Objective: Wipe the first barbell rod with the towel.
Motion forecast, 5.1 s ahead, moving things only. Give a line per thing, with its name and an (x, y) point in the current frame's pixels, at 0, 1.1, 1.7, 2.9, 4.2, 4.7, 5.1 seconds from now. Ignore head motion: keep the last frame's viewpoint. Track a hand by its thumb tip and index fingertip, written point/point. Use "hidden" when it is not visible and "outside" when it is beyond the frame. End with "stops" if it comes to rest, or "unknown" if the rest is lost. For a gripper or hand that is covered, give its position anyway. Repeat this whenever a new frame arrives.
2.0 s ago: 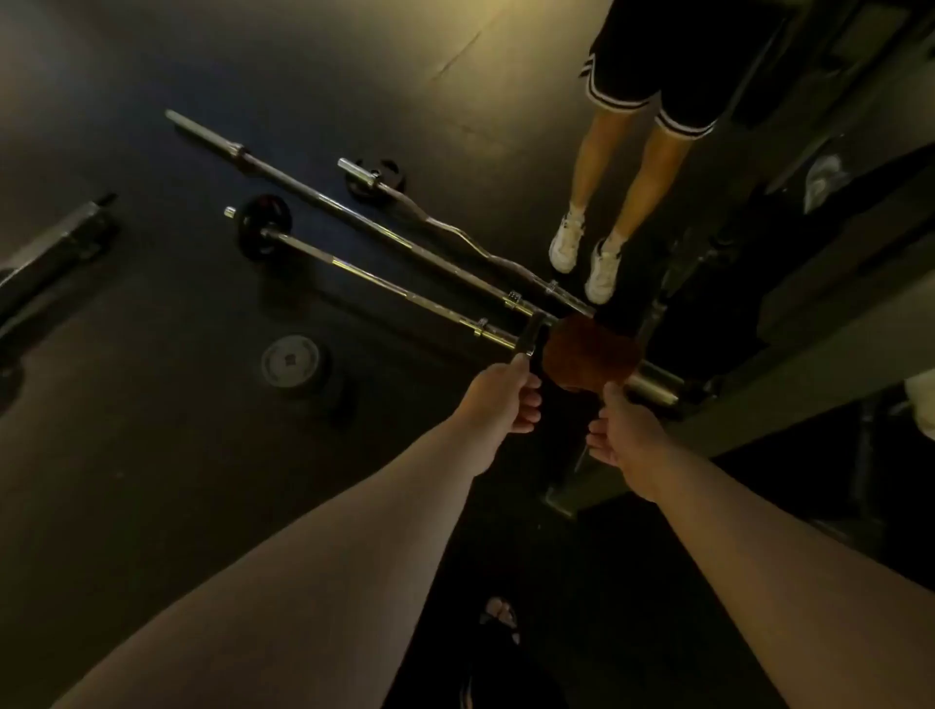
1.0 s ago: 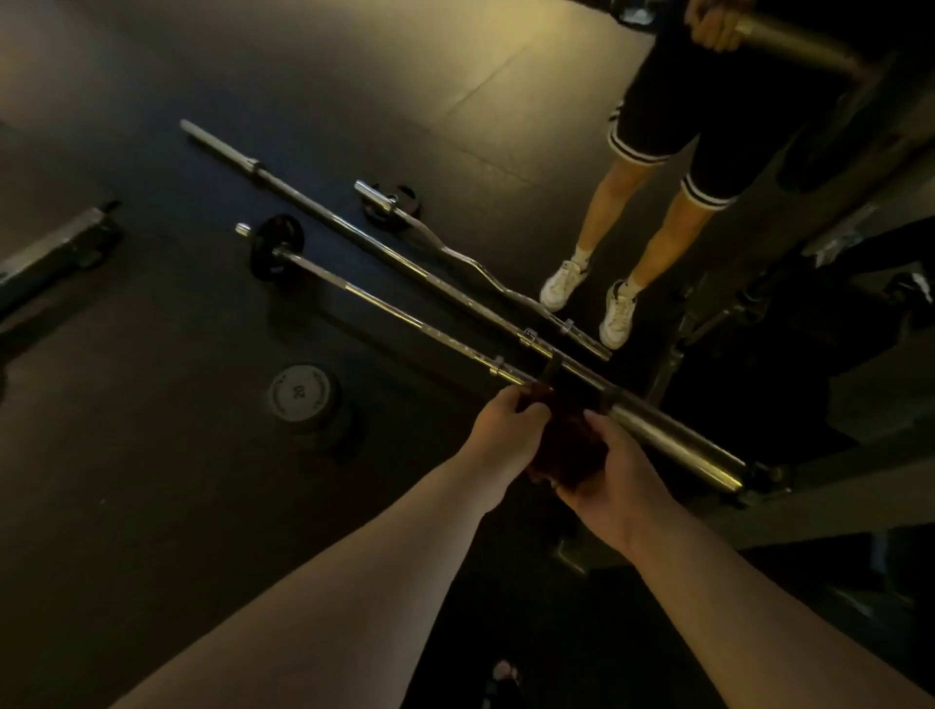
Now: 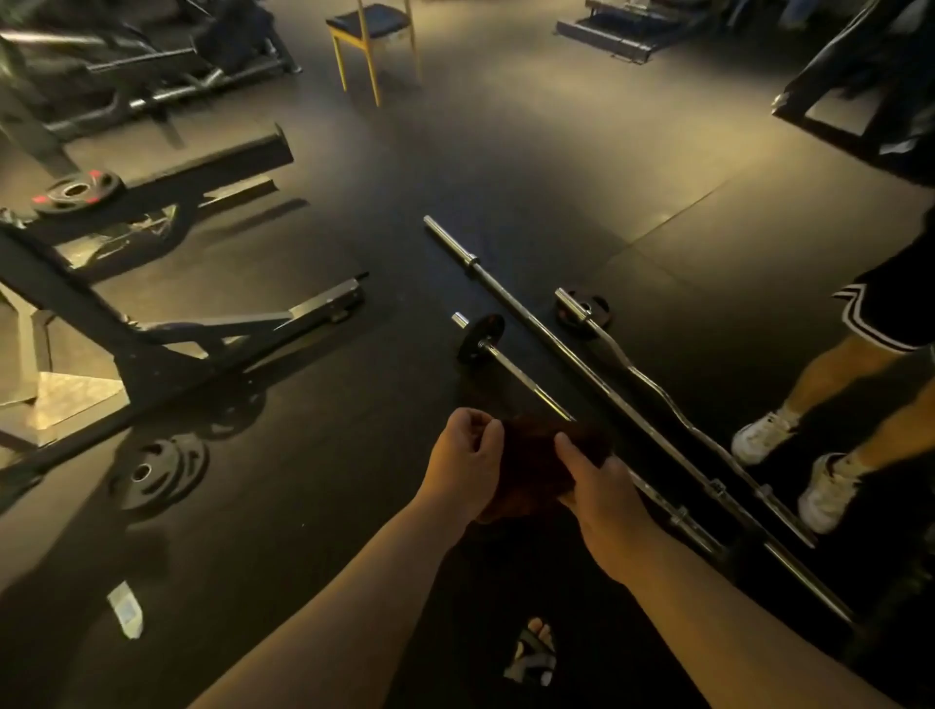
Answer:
dark red towel: (532, 468) (489, 301) (540, 314) (548, 395) (542, 399) (548, 402) (543, 395)
left hand: (496, 415)/(497, 417) (475, 294)/(491, 272) (531, 302)/(537, 292) (552, 402)/(556, 395) (531, 404)/(540, 389) (542, 411)/(552, 392) (538, 407)/(544, 386)
right hand: (555, 437)/(552, 431) (499, 308)/(513, 292) (556, 316)/(555, 307) (547, 401)/(559, 396) (546, 401)/(557, 394) (545, 416)/(556, 395) (541, 395)/(544, 398)

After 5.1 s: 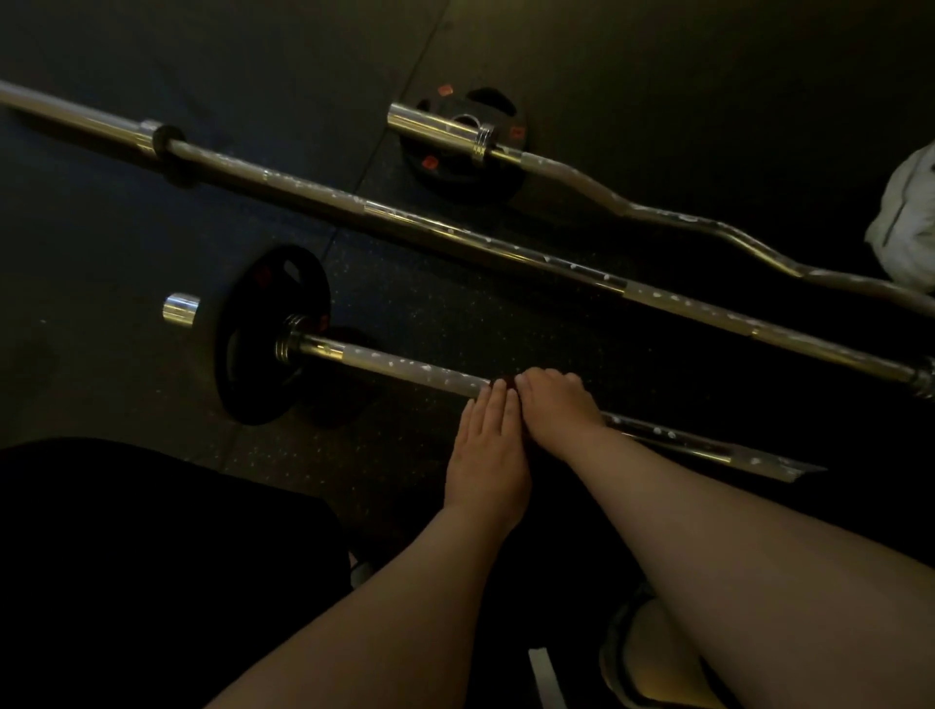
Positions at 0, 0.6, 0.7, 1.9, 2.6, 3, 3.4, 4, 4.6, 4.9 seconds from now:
dark red towel: (516, 395) (529, 411) (548, 413) (567, 419) (554, 420) (543, 413) (550, 414) (592, 424) (562, 416) (544, 408)
left hand: (531, 446)/(513, 380) (524, 446)/(522, 379) (533, 451)/(535, 387) (533, 434)/(532, 379) (524, 452)/(532, 389) (532, 442)/(527, 384) (532, 444)/(528, 385) (531, 442)/(533, 383) (543, 423)/(539, 375) (537, 427)/(528, 377)
right hand: (509, 395)/(514, 391) (542, 425)/(535, 375) (560, 419)/(565, 373) (592, 415)/(600, 395) (567, 418)/(580, 386) (549, 416)/(556, 377) (562, 414)/(564, 382) (614, 428)/(631, 396) (582, 409)/(590, 386) (553, 418)/(557, 387)

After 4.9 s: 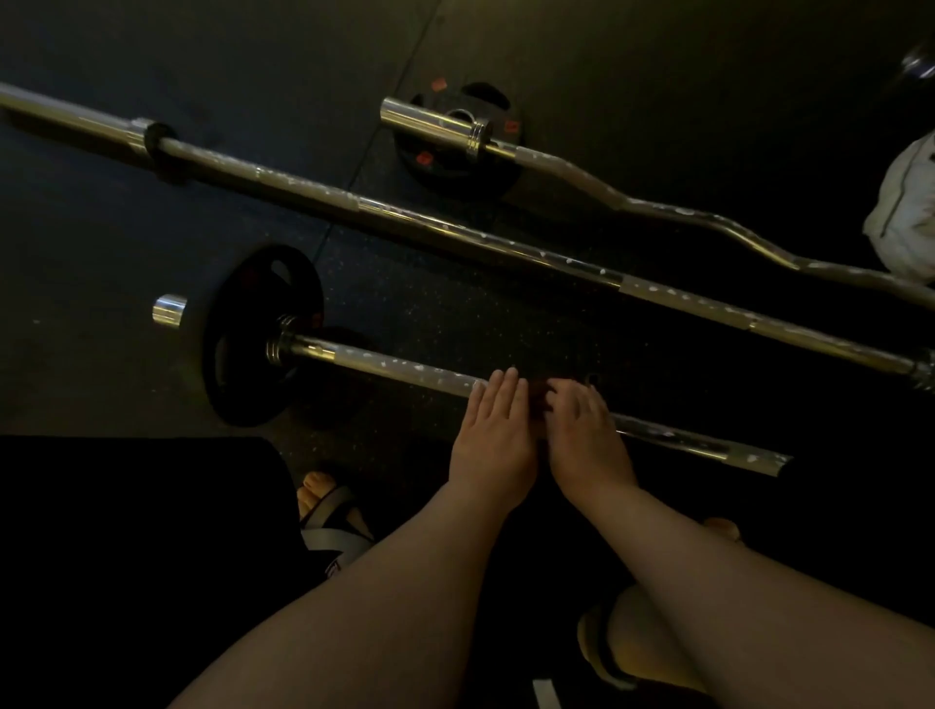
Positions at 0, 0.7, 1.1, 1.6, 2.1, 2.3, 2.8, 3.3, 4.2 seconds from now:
dark red towel: (541, 405) (542, 401) (541, 404) (540, 403) (561, 415) (548, 400) (547, 411) (571, 397) (461, 371)
left hand: (533, 424)/(524, 373) (529, 424)/(523, 373) (530, 427)/(523, 374) (529, 429)/(522, 376) (526, 429)/(523, 374) (538, 425)/(523, 375) (525, 431)/(523, 378) (565, 449)/(572, 382) (470, 370)/(464, 356)
right hand: (549, 415)/(553, 383) (543, 407)/(552, 384) (552, 417)/(558, 382) (547, 417)/(557, 383) (586, 420)/(590, 397) (538, 429)/(547, 395) (566, 408)/(570, 377) (578, 395)/(565, 371) (550, 400)/(556, 376)

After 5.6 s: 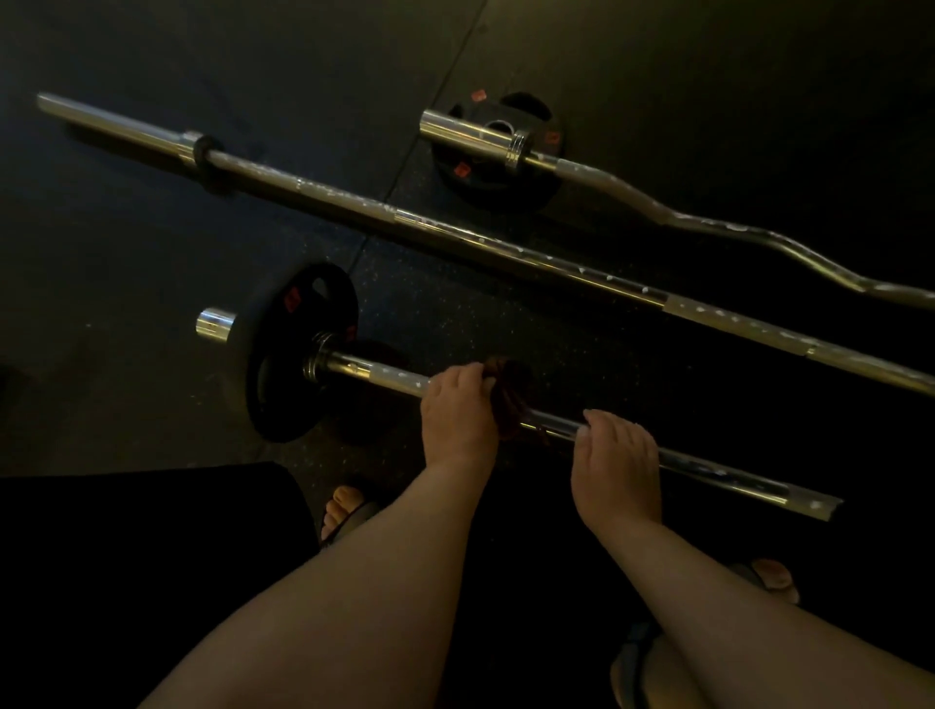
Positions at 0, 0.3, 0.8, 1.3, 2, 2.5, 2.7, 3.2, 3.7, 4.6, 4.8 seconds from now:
dark red towel: (497, 392) (454, 346) (483, 382) (446, 388) (425, 374) (395, 359) (358, 351) (354, 352) (371, 356) (350, 346) (374, 361)
left hand: (491, 380)/(491, 370) (470, 366)/(450, 338) (492, 388)/(483, 370) (491, 393)/(483, 366) (457, 408)/(457, 361) (422, 379)/(421, 349) (394, 358)/(391, 337) (397, 388)/(386, 354) (413, 370)/(418, 352) (380, 354)/(380, 335) (418, 372)/(419, 353)
right hand: (586, 426)/(588, 413) (582, 417)/(583, 407) (562, 416)/(565, 400) (537, 417)/(540, 396) (498, 410)/(510, 384) (483, 407)/(492, 377) stops

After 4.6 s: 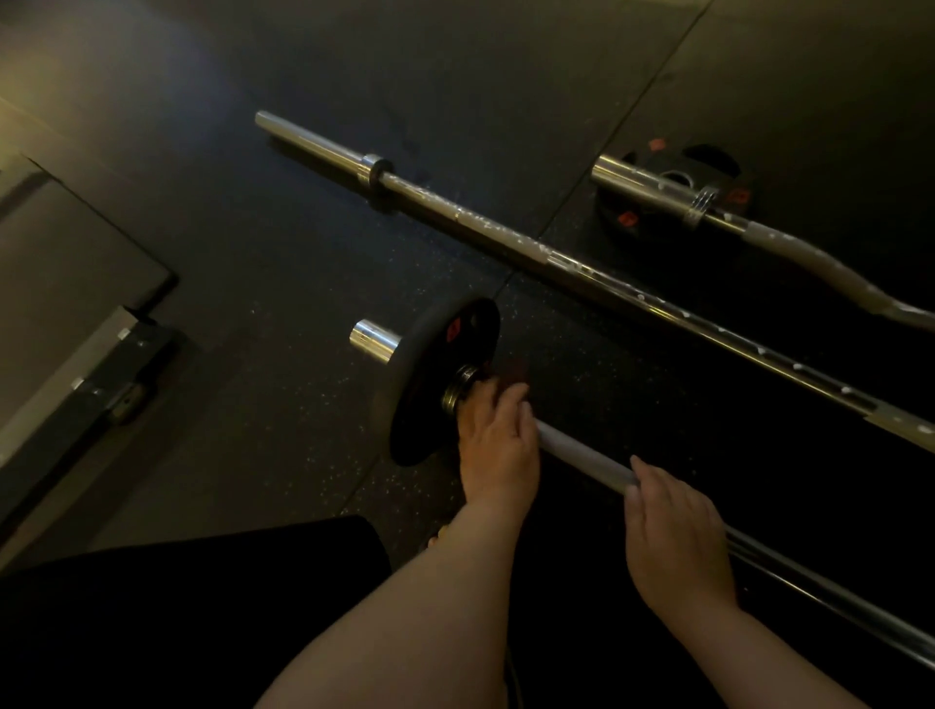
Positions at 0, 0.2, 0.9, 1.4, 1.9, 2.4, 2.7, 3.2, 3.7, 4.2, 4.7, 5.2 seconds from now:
dark red towel: (497, 390) (518, 411) (520, 402) (518, 409) (563, 416) (410, 260) (383, 309) (379, 318) (380, 329) (379, 326) (369, 331) (367, 318)
left hand: (528, 407)/(528, 385) (566, 436)/(566, 413) (546, 434)/(547, 397) (552, 457)/(549, 405) (565, 433)/(568, 399) (384, 213)/(386, 166) (384, 324)/(390, 297) (378, 319)/(385, 309) (421, 355)/(430, 326) (406, 348)/(412, 319) (409, 371)/(422, 329) (392, 326)/(399, 310)
right hand: (634, 486)/(635, 459) (631, 487)/(635, 461) (637, 484)/(638, 454) (640, 481)/(641, 456) (595, 411)/(579, 402) (474, 320)/(458, 304) (475, 388)/(472, 357) (462, 370)/(476, 344) (450, 366)/(466, 342) (433, 298)/(439, 261) (381, 328)/(395, 314) (438, 322)/(458, 282)

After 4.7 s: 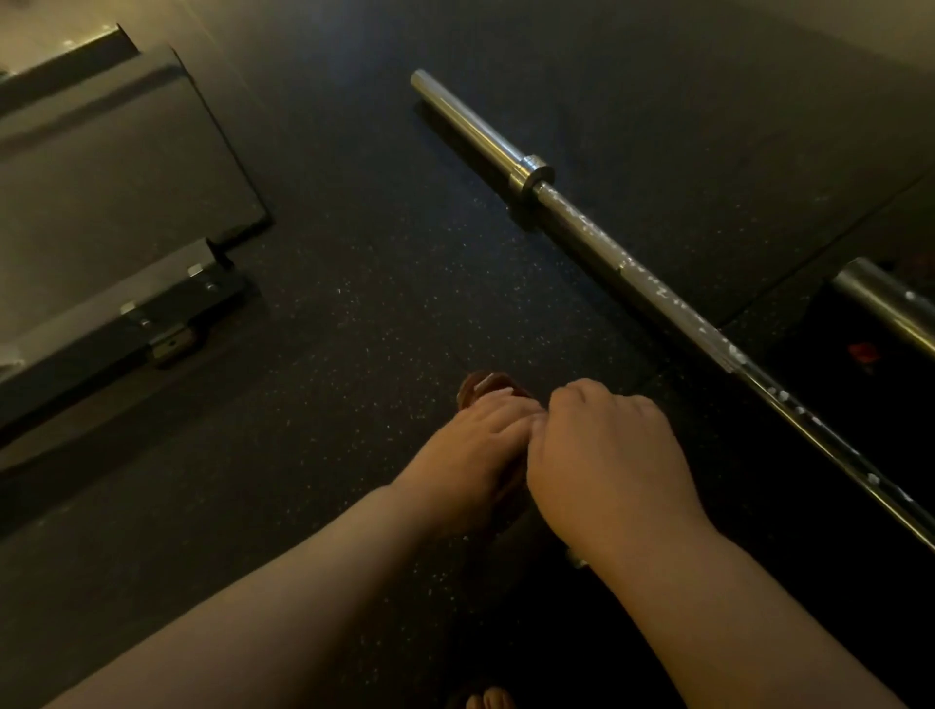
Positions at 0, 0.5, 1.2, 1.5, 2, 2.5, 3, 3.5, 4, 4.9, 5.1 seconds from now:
dark red towel: (491, 395) (497, 380) (504, 387) (505, 385) (518, 406) (504, 387) (525, 400) (528, 408) (520, 392) (666, 574) (657, 576)
left hand: (528, 471)/(564, 421) (529, 406)/(541, 382) (543, 426)/(554, 398) (532, 413)/(542, 386) (551, 469)/(577, 427) (525, 414)/(535, 387) (558, 408)/(555, 411) (566, 432)/(566, 428) (542, 421)/(544, 413) (701, 660)/(716, 560) (712, 701)/(727, 591)
right hand: (531, 423)/(549, 401) (648, 472)/(685, 408) (610, 510)/(612, 490) (607, 503)/(602, 492) (599, 509)/(613, 487) (621, 521)/(622, 493) (614, 516)/(615, 494) (617, 518)/(616, 494) (615, 520)/(612, 507) (723, 656)/(728, 601) (712, 633)/(724, 568)

